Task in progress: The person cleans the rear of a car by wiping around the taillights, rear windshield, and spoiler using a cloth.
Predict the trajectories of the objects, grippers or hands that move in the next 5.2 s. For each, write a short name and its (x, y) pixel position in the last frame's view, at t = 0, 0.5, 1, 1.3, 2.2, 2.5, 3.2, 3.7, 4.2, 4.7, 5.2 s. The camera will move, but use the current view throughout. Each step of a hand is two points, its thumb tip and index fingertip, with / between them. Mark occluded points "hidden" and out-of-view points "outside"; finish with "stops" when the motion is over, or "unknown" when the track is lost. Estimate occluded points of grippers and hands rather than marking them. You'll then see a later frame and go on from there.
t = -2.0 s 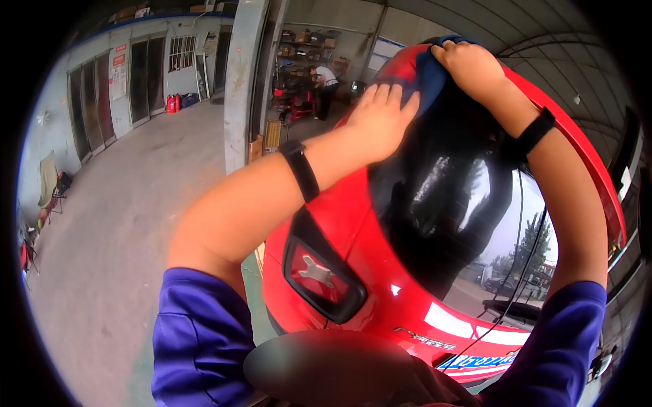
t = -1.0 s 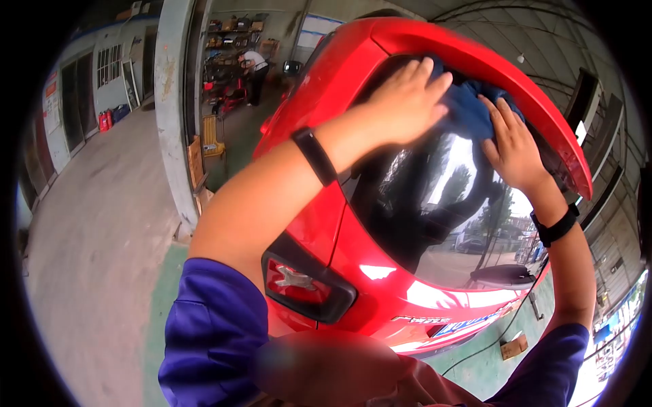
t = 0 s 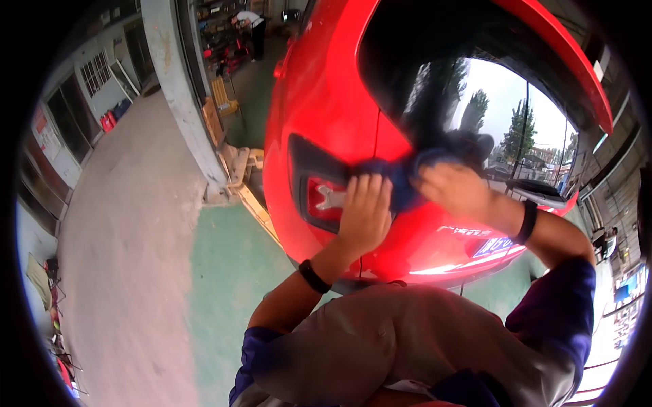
dark blue cloth: (402, 180) (407, 47) (416, 136) (478, 55) (433, 42) (430, 47) (433, 45) (441, 31) (436, 29) (439, 43) (432, 69)
left hand: (385, 210)/(387, 178) (384, 77)/(365, 46) (402, 173)/(392, 132) (459, 90)/(451, 47) (415, 78)/(412, 37) (407, 76)/(411, 40) (414, 73)/(419, 39) (427, 53)/(423, 25) (424, 54)/(418, 27) (423, 71)/(421, 44) (403, 101)/(416, 69)
right hand: (434, 197)/(414, 180) (434, 55)/(419, 19) (444, 154)/(422, 129) (495, 71)/(492, 37) (453, 54)/(442, 13) (447, 67)/(445, 23) (450, 56)/(445, 22) (455, 26)/(447, 4) (447, 25)/(443, 3) (451, 39)/(450, 25) (432, 83)/(438, 59)

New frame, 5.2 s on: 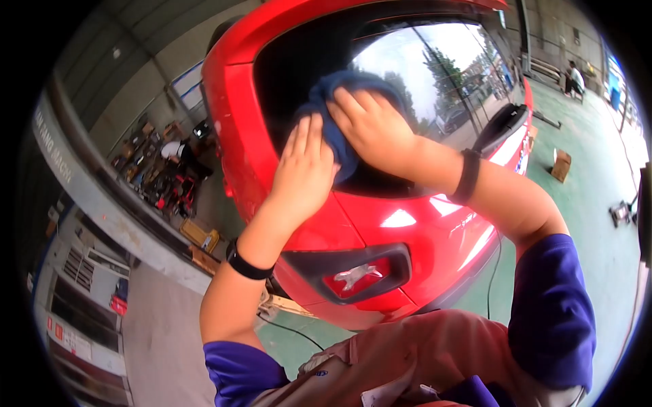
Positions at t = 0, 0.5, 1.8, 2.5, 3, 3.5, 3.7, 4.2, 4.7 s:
dark blue cloth: (336, 117) (292, 78) (470, 296) (492, 324) (390, 308) (355, 295) (316, 285) (300, 272) (332, 259)
left hand: (337, 164)/(324, 129) (302, 114)/(276, 75) (451, 306)/(455, 295) (457, 326)/(463, 305) (384, 324)/(391, 301) (307, 296)/(313, 288) (276, 269)/(286, 261) (310, 285)/(280, 262) (360, 288)/(357, 259)
right hand: (346, 130)/(333, 104) (306, 71)/(276, 48) (484, 292)/(479, 278) (523, 329)/(529, 313) (398, 300)/(402, 279) (417, 283)/(430, 261) (364, 288)/(371, 263) (317, 293)/(312, 273) (367, 273)/(363, 263)

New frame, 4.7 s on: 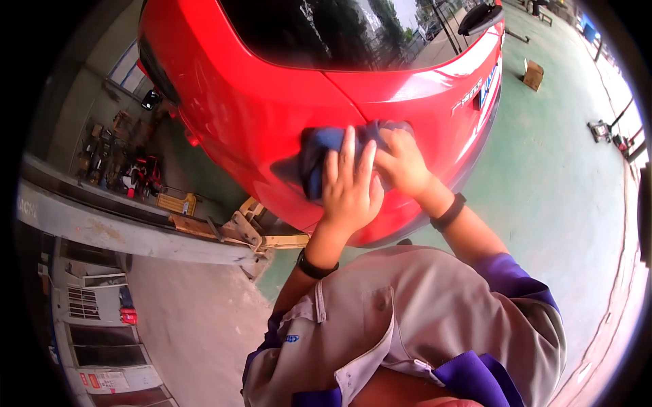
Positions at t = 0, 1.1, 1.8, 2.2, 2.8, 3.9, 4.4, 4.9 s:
dark blue cloth: (336, 153) (374, 146) (420, 159) (393, 152) (381, 163) (338, 196) (352, 195) (332, 226)
left hand: (377, 177)/(369, 140) (375, 169)/(374, 140) (419, 181)/(426, 168) (393, 178)/(395, 158) (375, 181)/(371, 165) (341, 219)/(330, 206) (353, 214)/(339, 198) (328, 228)/(314, 214)
right hand: (377, 162)/(371, 150) (402, 150)/(391, 137) (412, 186)/(417, 172) (399, 176)/(405, 156) (383, 169)/(383, 158) (349, 195)/(334, 187) (361, 208)/(351, 190) (341, 221)/(343, 210)

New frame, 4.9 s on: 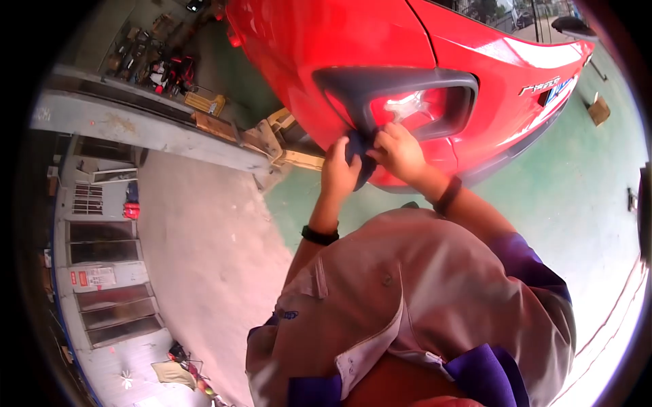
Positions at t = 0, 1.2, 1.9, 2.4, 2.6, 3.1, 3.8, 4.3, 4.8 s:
dark blue cloth: (361, 155) (388, 169) (444, 156) (420, 156) (441, 154) (422, 159) (456, 149) (464, 114) (468, 125)
left hand: (355, 155)/(345, 137) (389, 168)/(383, 153) (442, 151)/(446, 141) (416, 150)/(419, 138) (436, 146)/(441, 135) (417, 151)/(420, 140) (455, 150)/(453, 133) (466, 126)/(458, 104) (464, 132)/(458, 112)
right hand: (372, 153)/(378, 142) (403, 163)/(406, 148) (451, 142)/(444, 141) (423, 141)/(416, 147) (446, 140)/(440, 145) (424, 141)/(418, 147) (457, 137)/(461, 142) (465, 106)/(480, 99) (468, 112)/(484, 106)

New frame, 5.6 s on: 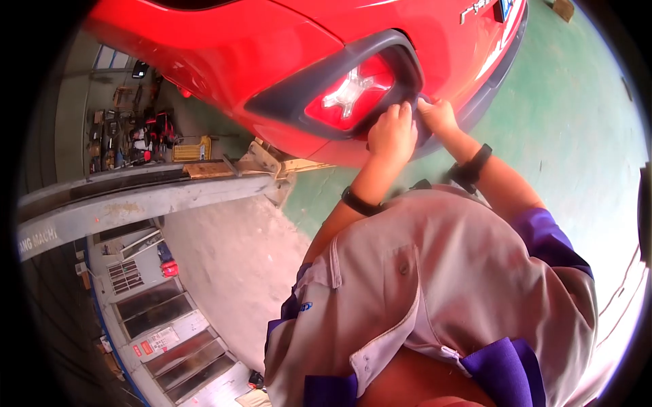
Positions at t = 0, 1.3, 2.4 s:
dark blue cloth: (421, 120) (386, 116) (353, 150)
left hand: (414, 124)/(406, 105) (386, 132)/(377, 114) (351, 163)/(344, 149)
right hand: (414, 97)/(417, 104) (397, 120)/(383, 102) (367, 160)/(350, 135)

